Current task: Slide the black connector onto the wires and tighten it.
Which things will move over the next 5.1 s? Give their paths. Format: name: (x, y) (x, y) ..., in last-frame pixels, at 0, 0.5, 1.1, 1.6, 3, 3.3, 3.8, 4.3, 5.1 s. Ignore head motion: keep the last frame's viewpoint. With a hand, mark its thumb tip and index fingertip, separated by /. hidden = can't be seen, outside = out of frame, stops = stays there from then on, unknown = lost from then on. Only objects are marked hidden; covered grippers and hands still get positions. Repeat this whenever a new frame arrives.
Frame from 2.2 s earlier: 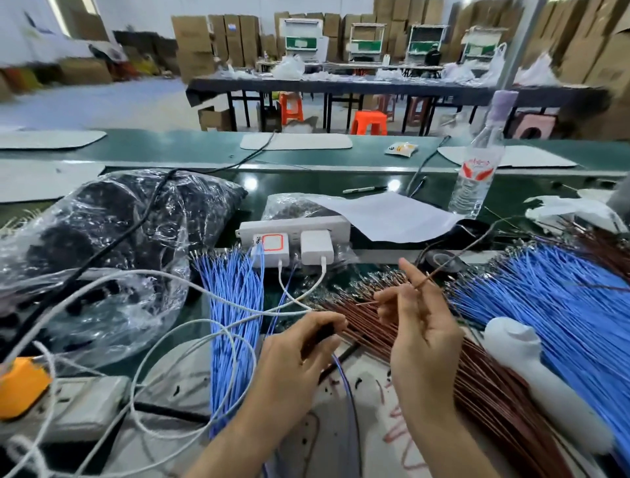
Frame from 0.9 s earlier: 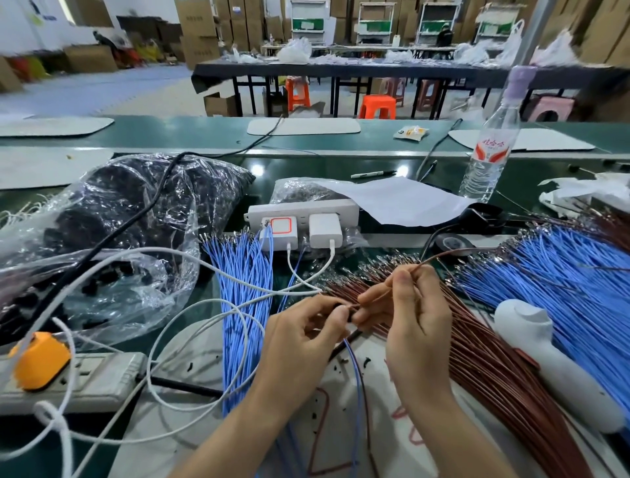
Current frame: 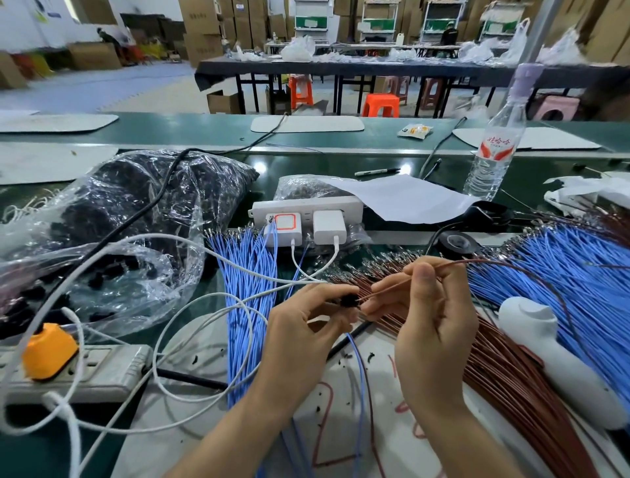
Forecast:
small black connector: (348, 300) (346, 301) (344, 304) hidden (381, 288) (388, 291) (359, 303) (353, 301) (360, 301)
single brown wire: (482, 261) (424, 284) (404, 300) (376, 278) (352, 273) (337, 262) (327, 246) (331, 250) (337, 253)
left hand: (350, 313)/(360, 288) (360, 308)/(362, 289) (360, 307)/(353, 296) (350, 300)/(354, 292) (361, 309)/(367, 279) (364, 305)/(371, 297) (342, 299)/(353, 287) (341, 299)/(353, 293) (349, 299)/(351, 294)
right hand: (423, 264)/(405, 273) (387, 277)/(368, 276) (360, 283)/(346, 287) (354, 280)/(342, 283) (364, 280)/(371, 248) (369, 283)/(405, 242) (342, 301)/(361, 282) (340, 299)/(354, 294) (345, 297)/(359, 295)

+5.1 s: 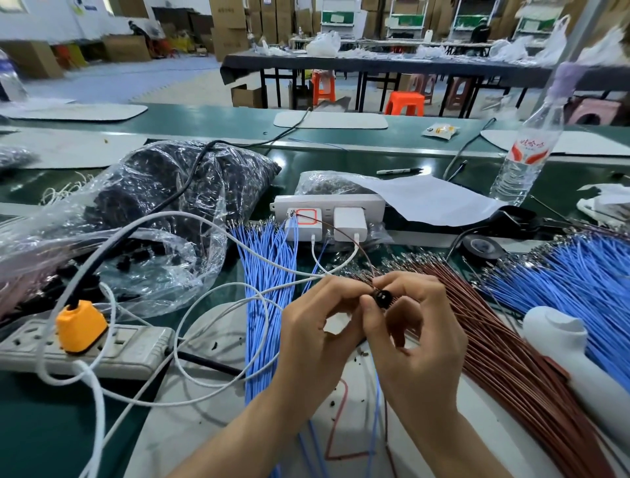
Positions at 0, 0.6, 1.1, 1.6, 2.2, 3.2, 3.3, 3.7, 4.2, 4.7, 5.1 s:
small black connector: (383, 299) (388, 313) (383, 308) (390, 304) (380, 298) (369, 289) (371, 291) (378, 296) (382, 306) (377, 297) (373, 294)
single brown wire: (362, 249) (355, 260) (357, 260) (354, 258) (330, 255) (338, 260) (334, 260) (325, 263) stops
left hand: (371, 296)/(374, 291) (374, 310)/(379, 305) (373, 307)/(381, 303) (375, 305)/(375, 305) (377, 312)/(379, 274) (365, 290)/(373, 275) (368, 291)/(374, 277) (373, 299)/(376, 286) (374, 303)/(383, 286) (366, 295)/(372, 278) (362, 291)/(367, 274)
right hand: (368, 294)/(382, 292) (374, 296)/(390, 323) (366, 302)/(392, 311) (370, 298)/(391, 305) (362, 297)/(386, 293) (380, 303)/(389, 285) (378, 303)/(391, 284) (380, 306)/(406, 292) (380, 308)/(406, 298) (382, 309)/(373, 296) (380, 305)/(367, 301)

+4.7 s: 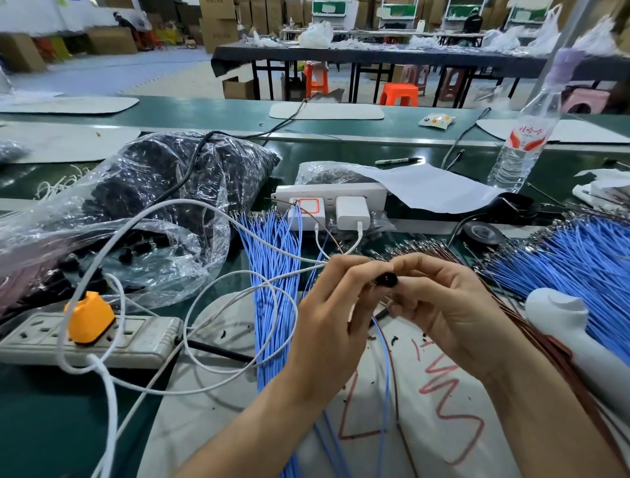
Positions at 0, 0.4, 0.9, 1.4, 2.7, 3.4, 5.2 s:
small black connector: (386, 280) (382, 276) (388, 281) (346, 253) (229, 224) (287, 232) (378, 288)
single brown wire: (339, 246) (337, 246) (344, 247) (366, 269) (281, 225) (311, 251) (326, 245)
single blue wire: (335, 440) (335, 440) (335, 440) (335, 440) (311, 346) (360, 294) hidden
left hand: (375, 278)/(381, 261) (371, 274)/(375, 257) (381, 280)/(385, 271) (346, 259)/(350, 250) (239, 228)/(236, 215) (286, 238)/(291, 225) (372, 290)/(385, 276)
right hand: (392, 291)/(383, 278) (390, 287)/(377, 284) (393, 297)/(395, 295) (388, 294)/(398, 297) (306, 343)/(323, 335) (398, 259)/(391, 256) unknown

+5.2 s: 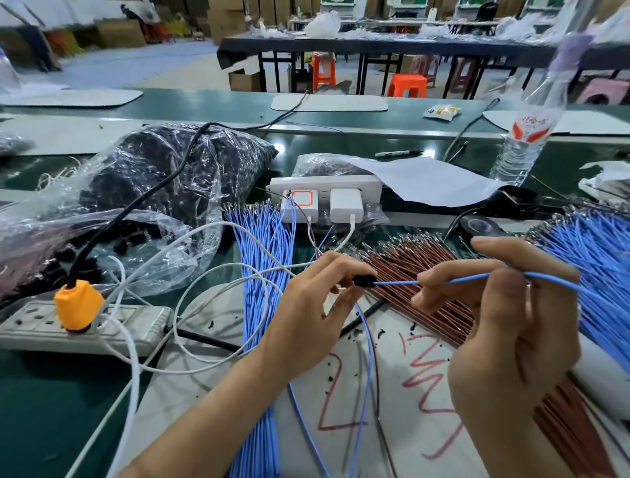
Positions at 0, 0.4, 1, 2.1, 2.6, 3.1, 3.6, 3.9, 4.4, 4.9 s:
small black connector: (363, 281) (371, 288) (343, 263) (347, 260) (373, 289) (372, 291) (375, 296) (376, 294) (375, 298) (376, 301)
single brown wire: (312, 237) (311, 238) (305, 221) (305, 230) (310, 239) (313, 238) (318, 241) (317, 240) (320, 241) (323, 239)
single blue wire: hidden (472, 283) (319, 221) (342, 329) (351, 351) (351, 352) (347, 362) (346, 362) (345, 369) (343, 372)
left hand: (357, 283)/(371, 269) (372, 286)/(378, 271) (348, 268)/(341, 236) (349, 267)/(344, 221) (380, 292)/(382, 268) (371, 290)/(371, 275) (374, 294)/(375, 277) (374, 293)/(375, 277) (375, 298)/(376, 282) (379, 300)/(384, 282)

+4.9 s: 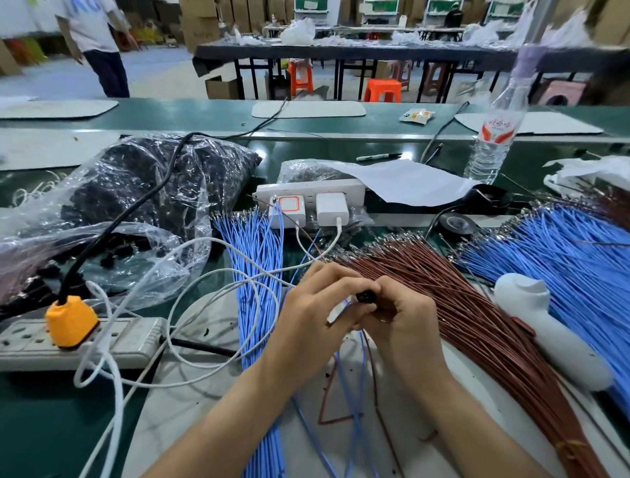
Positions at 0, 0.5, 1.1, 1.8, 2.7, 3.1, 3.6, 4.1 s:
small black connector: (366, 297) (355, 284) (358, 286) (343, 274) (355, 288) (356, 294) (358, 296) (358, 301)
single brown wire: (313, 241) (305, 238) (306, 240) (308, 237) (301, 251) stops
single blue wire: (340, 365) (336, 366) (334, 367) (344, 368) (360, 363) (361, 363) (343, 388) (331, 402)
small metal terminal: hidden hidden hidden (368, 258) (367, 285) (368, 288) (371, 292) hidden
left hand: (369, 296)/(373, 279) (363, 285)/(365, 272) (363, 288)/(364, 272) (351, 280)/(357, 261) (358, 292)/(363, 272) (363, 294)/(364, 278) (368, 300)/(367, 283) (370, 302)/(369, 285)
right hand: (352, 304)/(363, 308) (385, 247)/(371, 242) (335, 251)/(342, 239) (370, 246)/(374, 246) (364, 277)/(372, 280) (366, 283)/(374, 291) (371, 283)/(377, 295) (370, 290)/(377, 298)

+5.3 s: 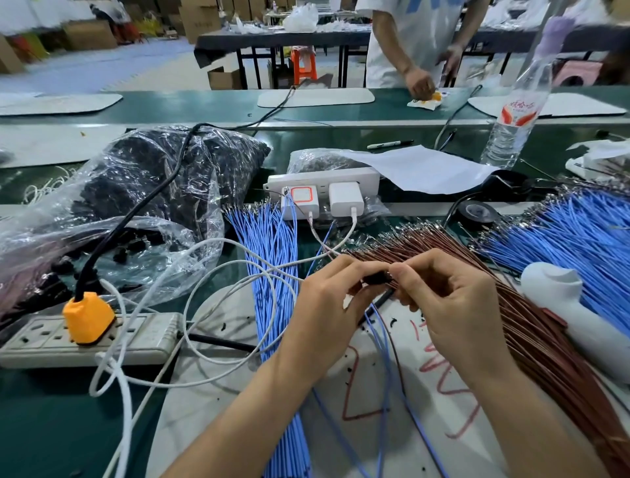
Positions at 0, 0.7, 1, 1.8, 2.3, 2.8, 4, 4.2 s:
single blue wire: (385, 360) (371, 377) (367, 376) (370, 382) (385, 361) (391, 357) (393, 362) (392, 364)
small metal terminal: hidden hidden hidden (394, 277) (404, 259) hidden hidden hidden
left hand: (379, 281)/(386, 258) (381, 288)/(386, 261) (381, 287)/(385, 259) (382, 287)/(385, 262) (368, 274)/(377, 256) (381, 281)/(389, 262) (383, 285)/(387, 266) (386, 285)/(393, 266)
right hand: (393, 263)/(393, 278) (390, 268)/(392, 285) (389, 272)/(389, 284) (403, 276)/(399, 282) (412, 256)/(405, 255) (374, 286)/(380, 270) (372, 287)/(372, 280) (375, 286)/(378, 279)

